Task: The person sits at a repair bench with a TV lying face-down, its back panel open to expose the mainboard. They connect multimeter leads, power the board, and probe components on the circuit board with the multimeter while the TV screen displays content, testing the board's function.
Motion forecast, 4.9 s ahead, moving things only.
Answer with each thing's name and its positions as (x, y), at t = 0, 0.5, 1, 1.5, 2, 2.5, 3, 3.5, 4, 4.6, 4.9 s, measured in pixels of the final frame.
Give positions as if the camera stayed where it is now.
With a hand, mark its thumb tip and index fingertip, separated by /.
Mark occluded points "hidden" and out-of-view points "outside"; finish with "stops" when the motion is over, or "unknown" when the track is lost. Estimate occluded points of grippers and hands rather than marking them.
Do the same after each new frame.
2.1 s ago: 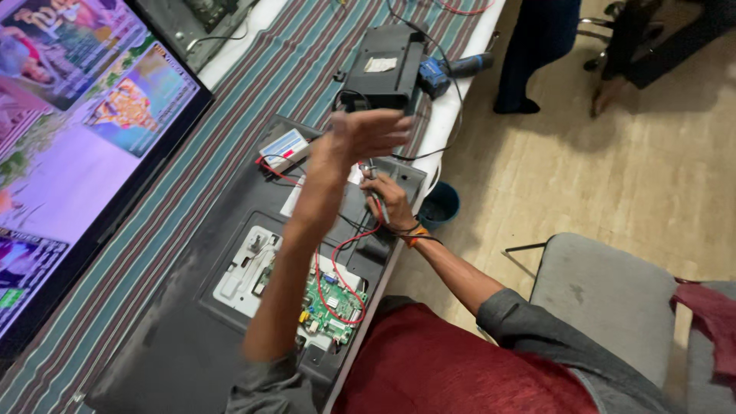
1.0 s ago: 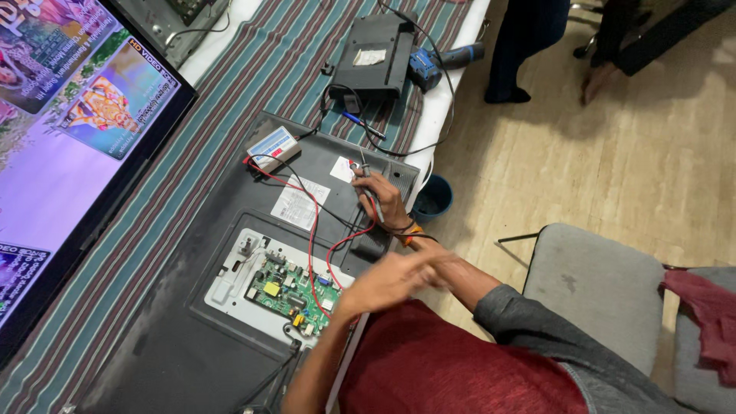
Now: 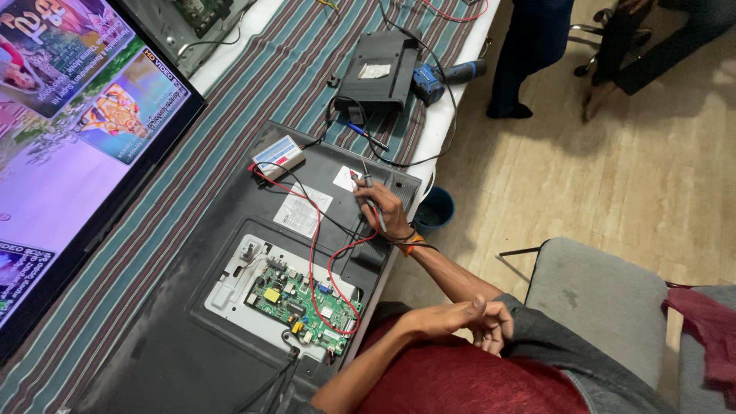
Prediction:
grey test probe with red tip and red lead: (367, 198) (365, 196) (367, 197) (367, 200) (353, 213) (323, 270) (194, 290) (201, 269) (199, 274) (214, 258) (230, 252)
grey test probe with black tip and black lead: (375, 200) (374, 201) (375, 202) (374, 204) (362, 216) (335, 252) (372, 226) (448, 197) (484, 187) (404, 188) (421, 187)
left hand: (477, 298)/(505, 339) (478, 314)/(485, 354) (456, 315)/(459, 352) (474, 323)/(474, 352) (340, 246)/(328, 234) (323, 256)/(315, 245) (190, 284)/(194, 279) (186, 275)/(198, 264) (184, 285)/(196, 271) (198, 268)/(206, 247) (217, 258)/(230, 238)
right hand: (362, 202)/(359, 192) (364, 206)/(359, 195) (362, 204)/(361, 196) (364, 205)/(360, 196) (354, 224)/(350, 214) (335, 269)/(323, 258) (358, 227)/(356, 211) (418, 209)/(439, 150) (442, 210)/(467, 171) (381, 190)/(387, 162) (369, 218)/(399, 172)

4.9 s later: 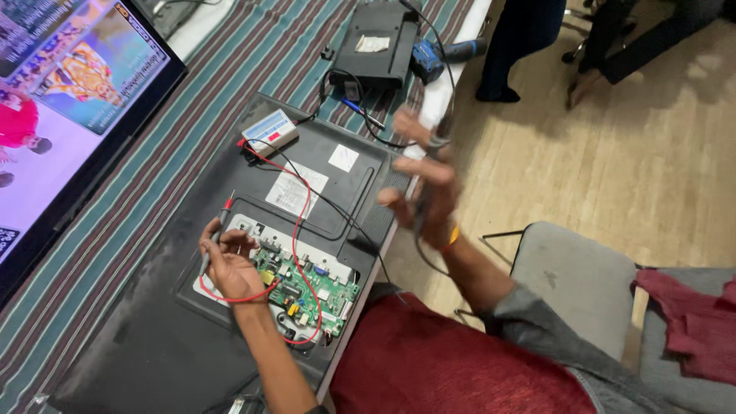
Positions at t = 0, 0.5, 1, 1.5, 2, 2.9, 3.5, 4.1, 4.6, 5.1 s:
grey test probe with red tip and red lead: (215, 236) (207, 240) (197, 247) (185, 258) (206, 252) (206, 256) (186, 265) (186, 255) (247, 227) (340, 174)
grey test probe with black tip and black lead: (430, 173) (406, 164) (370, 190) (369, 197) (370, 194) (374, 196) (351, 184) (279, 207) (267, 205) (350, 178)
left hand: (201, 242)/(215, 220) (193, 248)/(205, 228) (182, 261)/(192, 235) (176, 261)/(178, 240) (186, 250)/(205, 237) (195, 254)/(203, 246) (172, 264)/(180, 247) (188, 250)/(179, 240) (254, 218)/(239, 207) (243, 234)/(236, 225)
right hand: (373, 204)/(408, 156) (360, 183)/(398, 144) (342, 204)/(361, 178) (352, 189)/(354, 175) (355, 188)/(355, 176) (360, 187)/(355, 180) (341, 174)/(329, 169) (267, 218)/(265, 212) (263, 221)/(250, 210) (324, 177)/(331, 172)

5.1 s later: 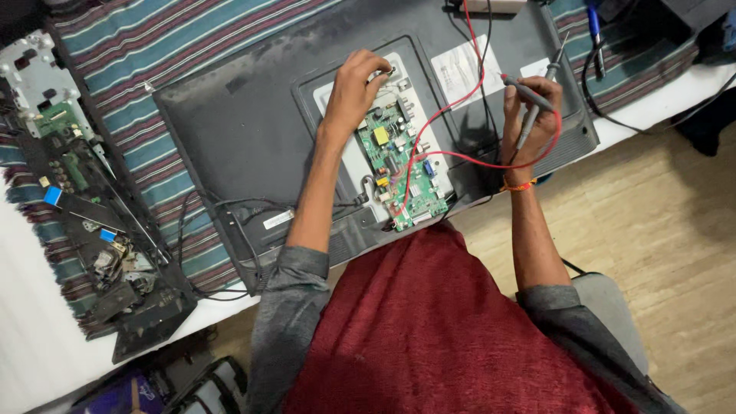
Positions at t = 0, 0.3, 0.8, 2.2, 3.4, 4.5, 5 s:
grey test probe with red tip and red lead: (529, 94) (517, 119) (508, 108) (507, 106) (510, 108) (637, 127) outside
grey test probe with black tip and black lead: (535, 107) (512, 128) (510, 121) (512, 121) (513, 122) (620, 156) outside
left hand: (388, 81)/(389, 67) (401, 100)/(407, 88) (392, 84)/(394, 78) (393, 92)/(393, 84) stops
right hand: (509, 86)/(522, 86) (498, 107)/(511, 103) (488, 103)/(497, 99) (490, 104)/(498, 100) (490, 103)/(497, 100) (642, 113)/(647, 108) outside

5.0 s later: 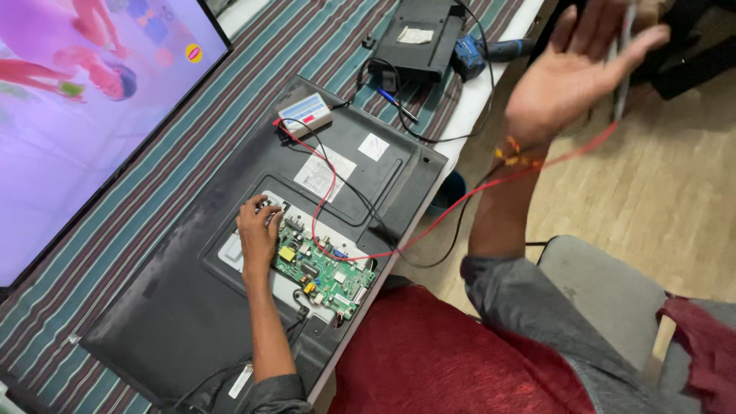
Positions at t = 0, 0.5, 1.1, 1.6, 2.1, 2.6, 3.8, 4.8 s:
grey test probe with red tip and red lead: (624, 63) (443, 57) (399, 156) (625, 107) (549, 116) (451, 147) (371, 197) (378, 193)
grey test probe with black tip and black lead: (613, 52) (439, 71) (401, 166) (614, 122) (531, 149) (457, 149) (379, 197) (384, 192)
left hand: (282, 215)/(278, 209) (281, 213)/(278, 208) (276, 212)/(273, 209) (271, 207)/(265, 200) (273, 209)/(271, 205) (275, 215)/(271, 213) (282, 218)/(276, 214) (281, 217)/(278, 212)
right hand: (647, 38)/(628, 7) (426, 37)/(428, 24) (383, 149)/(378, 140) (623, 118)/(622, 72) (471, 117)/(487, 102) (434, 144)/(424, 139) (355, 197)/(360, 187) (363, 190)/(365, 182)

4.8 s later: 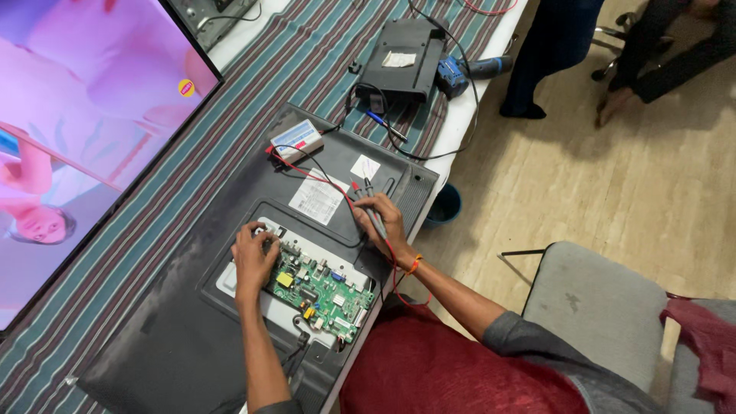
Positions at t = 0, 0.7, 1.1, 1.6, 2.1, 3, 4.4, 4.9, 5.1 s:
grey test probe with red tip and red lead: (371, 215) (524, 43) (374, 184) (370, 180) (346, 221) (330, 207) (326, 221) stops
grey test probe with black tip and black lead: (377, 214) (516, 44) (379, 187) (380, 182) (355, 220) (339, 209) (335, 225) stops
left hand: (278, 244)/(274, 238) (277, 240)/(274, 236) (279, 241)/(275, 235) (280, 241)/(277, 234) (282, 244)/(277, 237) (291, 239)/(287, 232) (294, 242)/(290, 235) (291, 244)/(285, 241) (290, 242)/(285, 242)
right hand: (357, 213)/(359, 205) (549, 30)/(521, 13) (355, 175)/(349, 170) (356, 181)/(359, 167) (332, 222)/(330, 205) (319, 209)/(324, 205) (313, 226)/(318, 221) stops

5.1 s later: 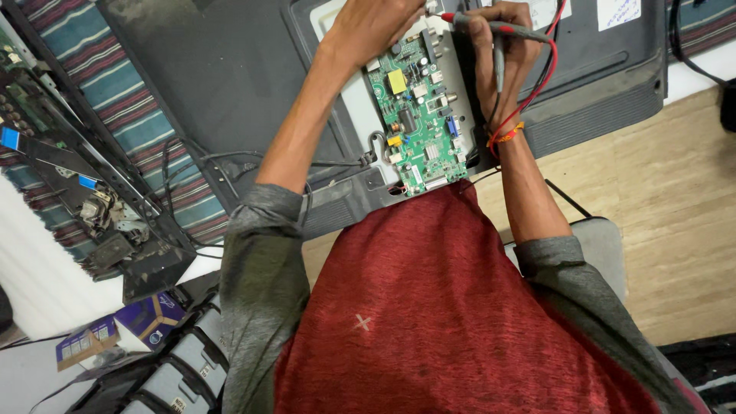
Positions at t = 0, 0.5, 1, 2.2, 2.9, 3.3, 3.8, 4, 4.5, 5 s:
grey test probe with red tip and red lead: (497, 26) (492, 34) (488, 33) (490, 34) (490, 36) (473, 35) outside outside outside (466, 10)
grey test probe with black tip and black lead: (498, 52) (493, 52) (491, 55) (493, 56) (493, 56) (479, 63) (456, 19) (450, 18) (442, 25) (483, 43)
left hand: (419, 12)/(412, 7) (413, 15)/(406, 14) (413, 17)/(409, 17) (417, 16)/(413, 13) (420, 17)/(409, 14) (415, 22)/(412, 11) (404, 13)/outside outside (442, 12)/outside (461, 26)/outside
right hand: (479, 17)/(482, 19) (471, 23)/(478, 24) (464, 25)/(471, 24) (465, 25)/(474, 23) (464, 29)/(472, 23) (450, 27)/(456, 19) (430, 15)/(440, 7) (425, 16)/(439, 3) (436, 16)/outside (471, 19)/outside

